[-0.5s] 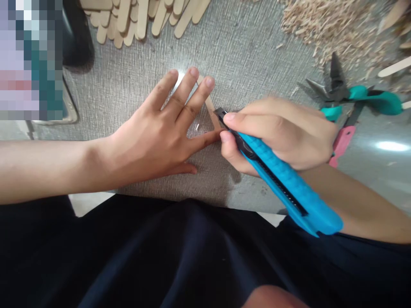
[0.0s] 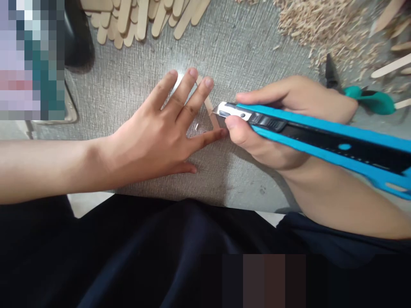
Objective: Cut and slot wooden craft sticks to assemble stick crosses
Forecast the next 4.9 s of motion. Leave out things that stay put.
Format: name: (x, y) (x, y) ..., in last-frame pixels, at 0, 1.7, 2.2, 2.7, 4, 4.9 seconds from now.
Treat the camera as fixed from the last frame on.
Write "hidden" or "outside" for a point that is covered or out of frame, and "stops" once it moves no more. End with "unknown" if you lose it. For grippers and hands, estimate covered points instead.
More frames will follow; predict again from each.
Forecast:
blue utility knife: (305, 139) (307, 141) hidden hidden (311, 138) (315, 129)

